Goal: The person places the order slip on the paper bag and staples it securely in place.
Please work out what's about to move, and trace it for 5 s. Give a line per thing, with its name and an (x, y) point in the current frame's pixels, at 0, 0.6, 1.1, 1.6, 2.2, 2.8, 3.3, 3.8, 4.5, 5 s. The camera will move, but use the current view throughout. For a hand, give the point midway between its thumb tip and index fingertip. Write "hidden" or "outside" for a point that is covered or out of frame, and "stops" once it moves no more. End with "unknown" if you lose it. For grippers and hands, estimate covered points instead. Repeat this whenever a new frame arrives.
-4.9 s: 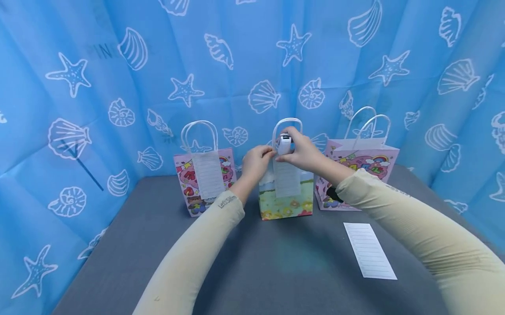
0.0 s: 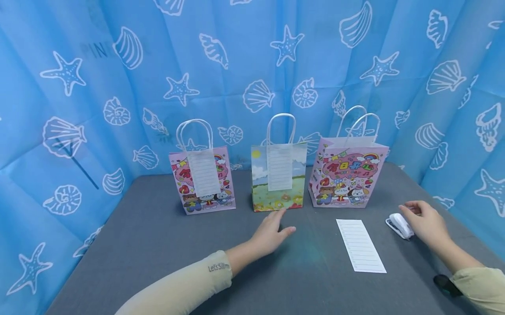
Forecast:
white lined order slip: (361, 245) (361, 245) (361, 245) (361, 245) (361, 245) (362, 245) (361, 246) (357, 232) (354, 220) (355, 208)
left hand: (295, 217) (316, 223) (336, 228) (347, 229) (349, 233) (348, 235) (349, 240) (347, 231) (346, 219) (347, 190)
right hand: (409, 207) (375, 220) unknown

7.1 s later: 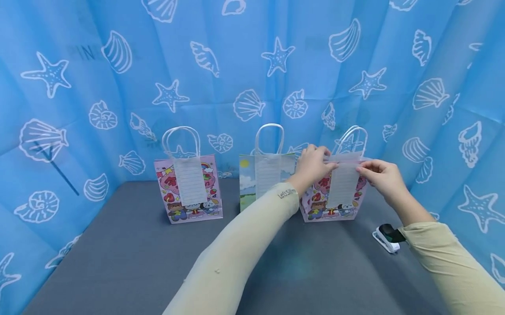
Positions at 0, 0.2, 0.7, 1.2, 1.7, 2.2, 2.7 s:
right hand: (364, 168) (363, 168) (360, 162) (359, 162) (356, 159) stops

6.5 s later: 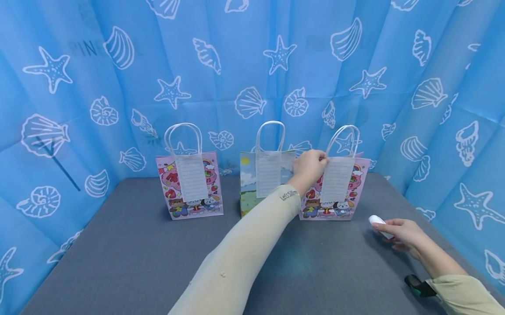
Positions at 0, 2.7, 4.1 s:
small white stapler: hidden (386, 179) (341, 155)

